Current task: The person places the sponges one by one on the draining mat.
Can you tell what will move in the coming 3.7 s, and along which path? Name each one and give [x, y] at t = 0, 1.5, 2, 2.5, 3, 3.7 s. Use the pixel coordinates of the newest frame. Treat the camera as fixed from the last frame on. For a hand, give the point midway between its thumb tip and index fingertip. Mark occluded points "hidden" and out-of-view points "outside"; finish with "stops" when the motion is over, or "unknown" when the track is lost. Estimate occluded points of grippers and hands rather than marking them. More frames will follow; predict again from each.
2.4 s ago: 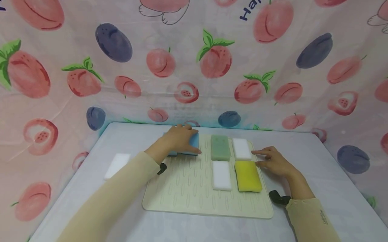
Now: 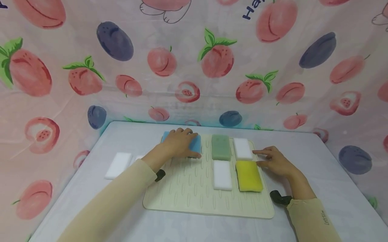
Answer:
left hand: [200, 145] [174, 151] [161, 156] [153, 164] [151, 168] [152, 170]

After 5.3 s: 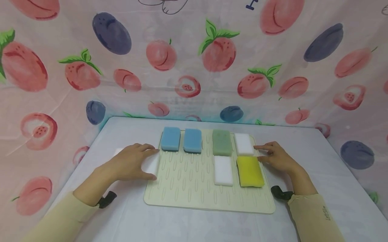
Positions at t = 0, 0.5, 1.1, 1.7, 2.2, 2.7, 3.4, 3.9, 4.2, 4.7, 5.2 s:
white sponge: [149, 163] [155, 164] [161, 165] [166, 169] stops
left hand: [159, 164] [164, 165] [170, 166] [175, 170] [175, 171] [175, 172] [173, 169] [165, 162] [158, 160] [146, 157] [137, 158]

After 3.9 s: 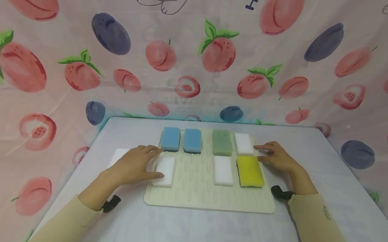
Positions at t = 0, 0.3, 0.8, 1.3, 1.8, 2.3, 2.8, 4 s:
white sponge: [118, 159] [118, 159] [118, 159] [118, 159] [118, 159] [123, 163] [122, 162] [130, 161]
left hand: [164, 163] [158, 160] [146, 158] [136, 158] [133, 161] [132, 163] [131, 162] [140, 161]

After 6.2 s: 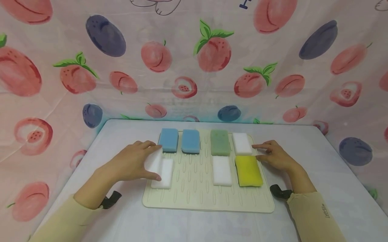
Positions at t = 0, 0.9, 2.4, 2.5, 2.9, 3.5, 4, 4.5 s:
white sponge: [153, 161] hidden [188, 169] [189, 170] [190, 171] stops

